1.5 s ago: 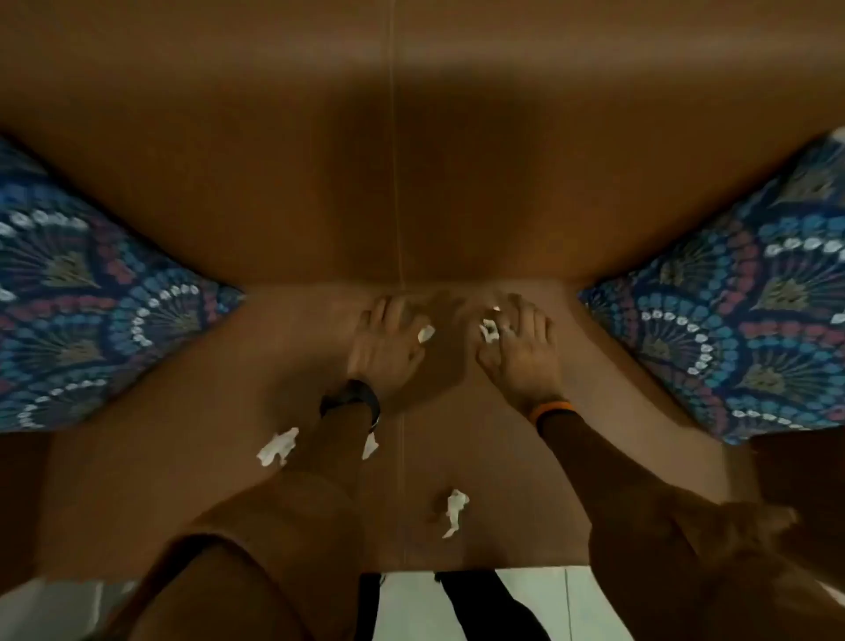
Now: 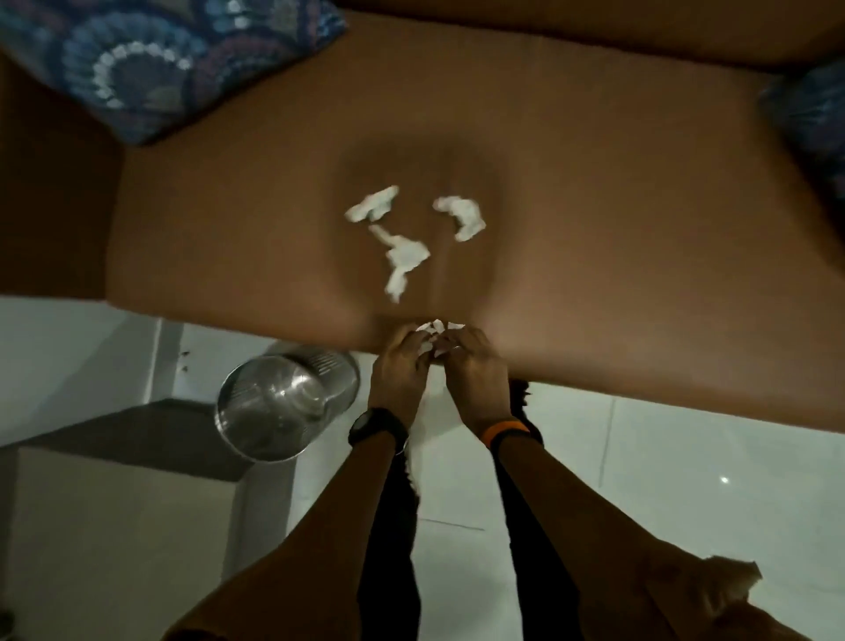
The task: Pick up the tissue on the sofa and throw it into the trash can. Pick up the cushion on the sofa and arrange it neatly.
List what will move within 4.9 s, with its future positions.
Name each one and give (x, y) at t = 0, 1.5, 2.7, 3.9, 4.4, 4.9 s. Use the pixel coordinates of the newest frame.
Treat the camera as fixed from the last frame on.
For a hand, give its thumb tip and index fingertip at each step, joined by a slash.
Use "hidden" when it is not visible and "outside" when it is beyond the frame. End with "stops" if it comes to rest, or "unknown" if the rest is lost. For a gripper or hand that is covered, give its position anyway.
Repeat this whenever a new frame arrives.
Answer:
crumpled white tissue: (374, 205) (393, 201) hidden hidden hidden hidden
twisted white tissue: (403, 258) (425, 218) hidden hidden hidden hidden
blue floral patterned cushion: (152, 59) (152, 59) hidden outside (415, 40) (415, 40)
left hand: (420, 352)/(430, 328) (379, 214)/(383, 199) (236, 383)/(199, 355) outside unknown
right hand: (450, 366)/(441, 352) (450, 246)/(444, 244) (231, 370)/(230, 357) (346, 6)/outside unknown

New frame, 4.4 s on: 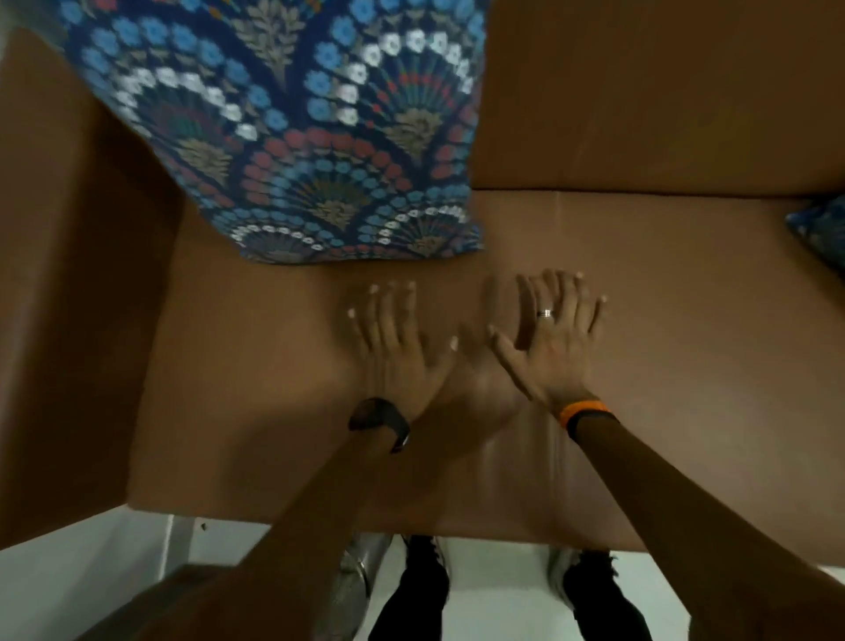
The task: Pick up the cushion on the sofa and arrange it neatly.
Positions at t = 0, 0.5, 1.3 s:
blue floral patterned cushion: (821, 231) (821, 231) outside

